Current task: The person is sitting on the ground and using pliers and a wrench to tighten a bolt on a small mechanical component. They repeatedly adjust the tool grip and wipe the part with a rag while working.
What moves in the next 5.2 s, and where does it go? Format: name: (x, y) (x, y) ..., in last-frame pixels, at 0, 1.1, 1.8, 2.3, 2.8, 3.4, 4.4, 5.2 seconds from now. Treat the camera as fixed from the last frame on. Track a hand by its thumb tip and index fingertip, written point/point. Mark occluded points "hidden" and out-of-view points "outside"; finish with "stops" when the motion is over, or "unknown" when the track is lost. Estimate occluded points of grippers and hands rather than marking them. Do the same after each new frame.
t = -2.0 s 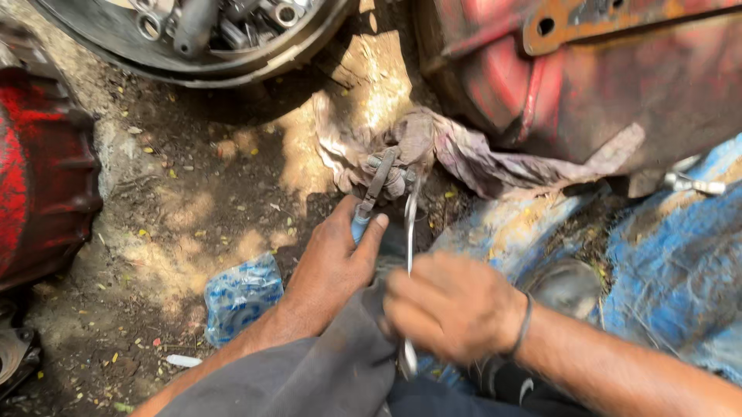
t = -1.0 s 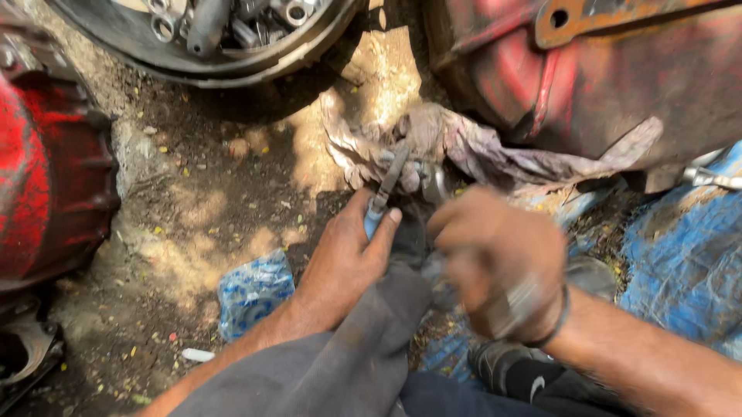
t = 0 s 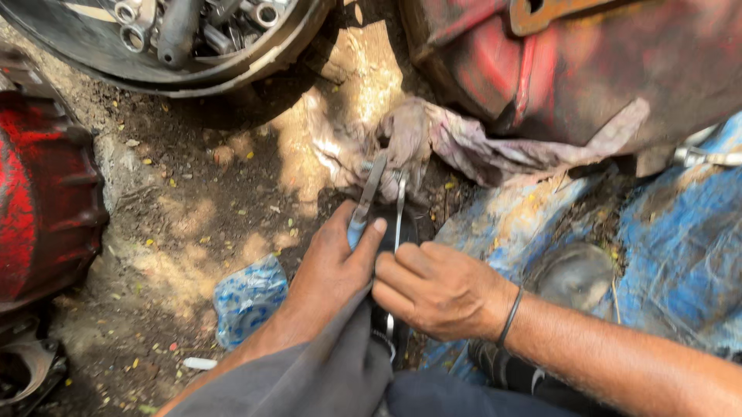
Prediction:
blue-handled pliers: (365, 202) (356, 194) (332, 154) (338, 133) (342, 127) (348, 133) (355, 149) (361, 149)
open-ended wrench: (395, 261) (419, 263) (412, 152) (362, 125) (370, 125) (375, 134) (384, 146) (386, 149)
threaded metal bolt: (384, 170) hidden hidden (342, 113) (346, 109) (350, 109) (360, 129) (367, 130)
left hand: (382, 215)/(370, 213) (383, 208)/(376, 209) (356, 164)/(356, 169) (355, 152)/(356, 149) (350, 164)/(360, 157) (362, 167)/(365, 155) (359, 183)/(340, 190) (363, 183)/(348, 188)
right hand: (386, 306)/(391, 288) (415, 304)/(412, 284) (404, 161)/(423, 164) (340, 148)/(368, 143) (339, 155)/(359, 144) (342, 159)/(357, 152) (352, 173)/(369, 159) (354, 167)/(365, 159)

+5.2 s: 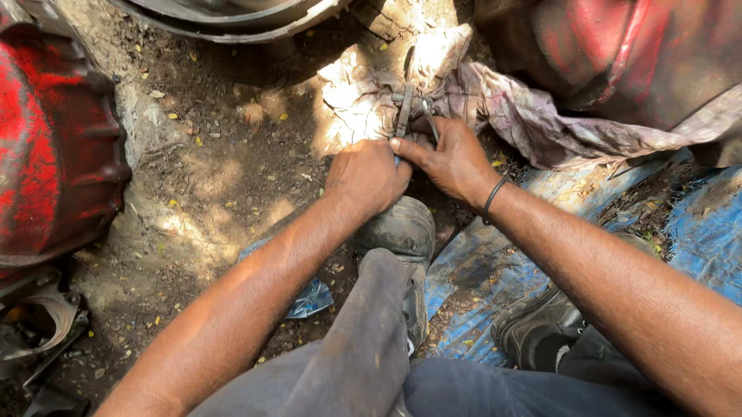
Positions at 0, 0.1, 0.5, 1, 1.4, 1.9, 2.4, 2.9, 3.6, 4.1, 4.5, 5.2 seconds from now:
blue-handled pliers: (402, 122) (403, 120) (405, 118) (407, 118) (405, 126) (407, 127) (407, 131) (407, 131) (409, 139) (410, 139) (412, 136) (407, 133)
open-ended wrench: (432, 125) (433, 123) (438, 120) (452, 118) (487, 83) (488, 72) (435, 162) (481, 110) (489, 86) (477, 72) (432, 169) (479, 71)
threaded metal bolt: (412, 101) (411, 100) (415, 97) (416, 100) (416, 108) (418, 108) (418, 111) (419, 113) (421, 121) (420, 121) (423, 121) (418, 114)
left hand: (401, 162)/(382, 164) (401, 163)/(383, 164) (400, 162)/(384, 167) (403, 157)/(385, 162) (407, 157)/(385, 168) (409, 158)/(384, 171) (410, 157)/(386, 170) (409, 162)/(385, 175) stops
right hand: (395, 144)/(405, 134) (395, 144)/(404, 135) (396, 141)/(403, 137) (413, 127)/(421, 128) (498, 52)/(475, 93) (499, 33)/(471, 76) (432, 211)/(420, 188) (493, 72)/(475, 102) (507, 50)/(484, 77) (480, 37)/(469, 70) (427, 208)/(417, 188) (490, 35)/(474, 69)

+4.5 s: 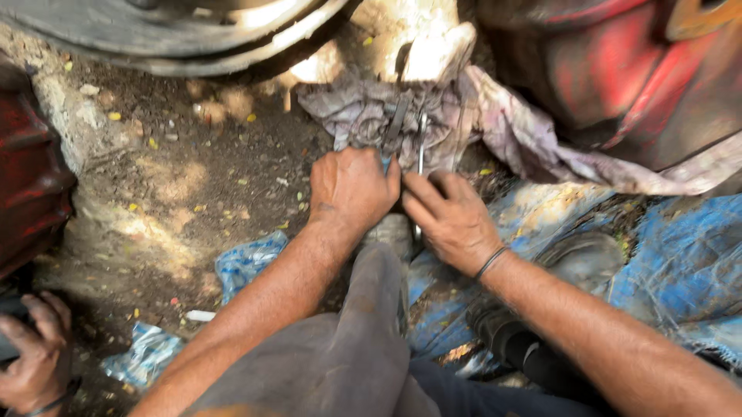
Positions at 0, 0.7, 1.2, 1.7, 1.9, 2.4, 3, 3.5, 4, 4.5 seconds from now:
blue-handled pliers: (394, 131) (389, 128) (390, 133) (379, 128) (382, 115) (367, 146) (346, 138) (326, 185) (287, 218) (338, 180)
open-ended wrench: (420, 174) (476, 73) (422, 203) (490, 91) (431, 147) hidden hidden hidden (375, 148) outside
stained pinkish rag: (470, 114) (470, 114) (470, 114) (470, 114) (470, 114) (413, 126) (433, 83) (398, 134) (343, 172) (389, 148)
left hand: (395, 164)/(369, 178) (392, 160)/(365, 175) (393, 159)/(365, 173) (391, 153)/(359, 162) (392, 147)/(358, 155) (385, 161)/(353, 152) (384, 148)/(344, 149) (356, 215)/(326, 204) (312, 228)/(286, 244) (357, 192)/(331, 185)
right hand: (415, 215)/(404, 195) (491, 34)/(470, 69) (421, 236)/(402, 214) (468, 103)/(457, 113) (419, 162)/(425, 153) (412, 183)/(429, 166) (478, 147)/(476, 139) (404, 200)/(410, 170) (374, 166)/(377, 135) (390, 76)/(425, 41)

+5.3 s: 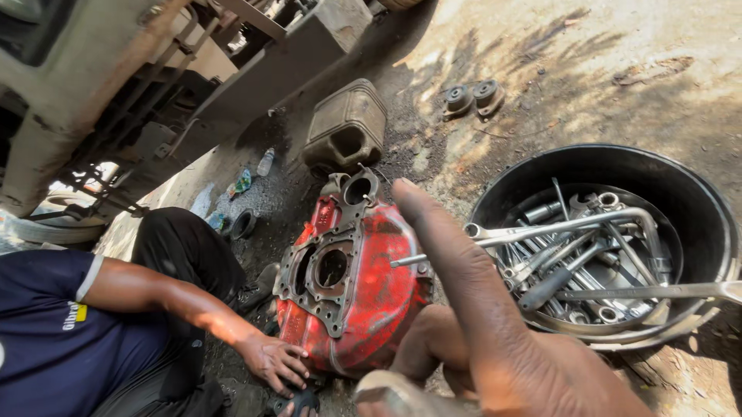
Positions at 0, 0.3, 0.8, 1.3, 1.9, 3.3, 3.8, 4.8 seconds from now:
blue-handled pliers: hidden hidden hidden hidden outside (506, 401) (495, 397) (491, 390)
open-ended wrench: (400, 396) (380, 398) (383, 383) (457, 377) (543, 375) (574, 399) (571, 399) (559, 384)
stained pinkish rag: hidden hidden hidden hidden outside outside outside (529, 416)
threaded metal bolt: hidden hidden hidden hidden hidden (528, 397) (521, 393) (517, 376)
left hand: (279, 386)/(290, 396) (276, 387)/(288, 398) (265, 381)/(278, 389) (338, 379)/(352, 363) outside (500, 414)/(483, 404) (496, 409)/(478, 398) (507, 410)/(494, 386)
right hand: (456, 338)/(446, 279) (453, 345)/(445, 288) (454, 343)/(447, 299) (455, 340)/(448, 301) (529, 389)/(539, 389) (539, 403)/(540, 397) (534, 402)/(530, 394) (532, 386)/(524, 387)

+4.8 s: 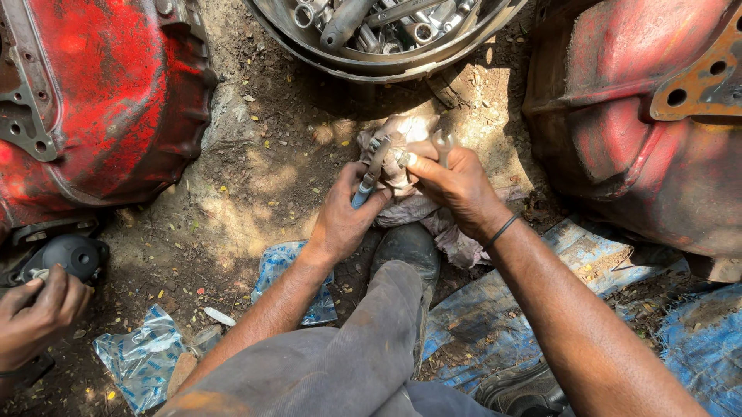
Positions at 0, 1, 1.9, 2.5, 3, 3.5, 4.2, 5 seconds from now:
blue-handled pliers: (370, 177) (368, 177) (412, 165) (407, 180) (408, 196) (411, 208) (413, 202) (407, 206)
open-ended wrench: (444, 148) (436, 152) (495, 139) (543, 58) (503, 138) (489, 153) (442, 236) (500, 169)
stained pinkish rag: (413, 191) (409, 151) (439, 191) (453, 195) (449, 221) (452, 230) (464, 226) (454, 234)
threaded metal bolt: (397, 153) hidden (448, 149) (438, 163) (431, 174) (436, 190) (441, 185) (431, 189)
left hand: (389, 194)/(373, 172) (394, 183)/(374, 160) (430, 173)/(419, 181) (417, 182)/(405, 176) (421, 202)/(410, 204) (422, 214)/(415, 195) (421, 209)/(404, 208) (419, 215)/(410, 211)
right hand: (413, 161)/(405, 163) (407, 165)/(411, 182) (468, 144)/(464, 151) (511, 78)/(499, 88) (536, 98)/(507, 130) (510, 108)/(492, 136) (428, 269)/(424, 257) (532, 133)/(518, 150)

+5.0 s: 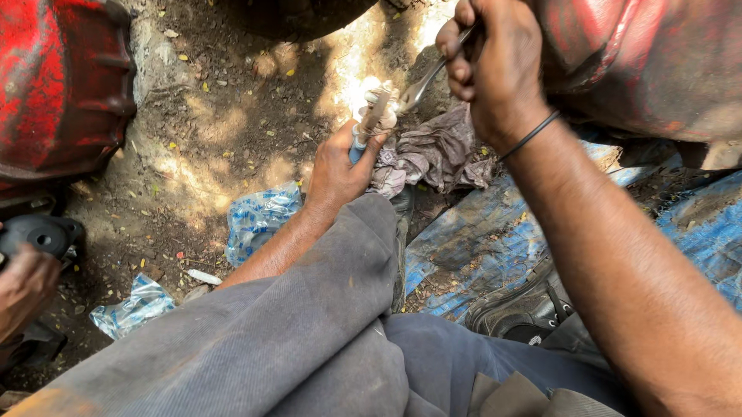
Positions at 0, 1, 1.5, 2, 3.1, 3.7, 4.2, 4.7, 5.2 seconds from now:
blue-handled pliers: (365, 130) (358, 126) (363, 134) (365, 138) (303, 57) (285, 62) (262, 71) (274, 80) (308, 109)
open-ended wrench: (452, 52) (382, 157) (433, 68) hidden outside outside outside outside (394, 11)
stained pinkish rag: (423, 151) (437, 141) (422, 157) (414, 153) (368, 103) (359, 86) (347, 82) (355, 82) (367, 99)
threaded metal bolt: (388, 103) (386, 106) (385, 108) hidden (329, 3) outside outside outside (355, 15)
left hand: (380, 137)/(371, 135) (373, 127)/(358, 139) (377, 141)/(368, 137) (380, 137)/(368, 130) (332, 63)/(313, 22) (310, 63)/(291, 49) (298, 92)/(304, 61) (307, 112)/(317, 77) (324, 138)/(309, 102)
right hand: outside/(471, 21) (396, 177)/(390, 163) (465, 15)/(451, 41) unknown

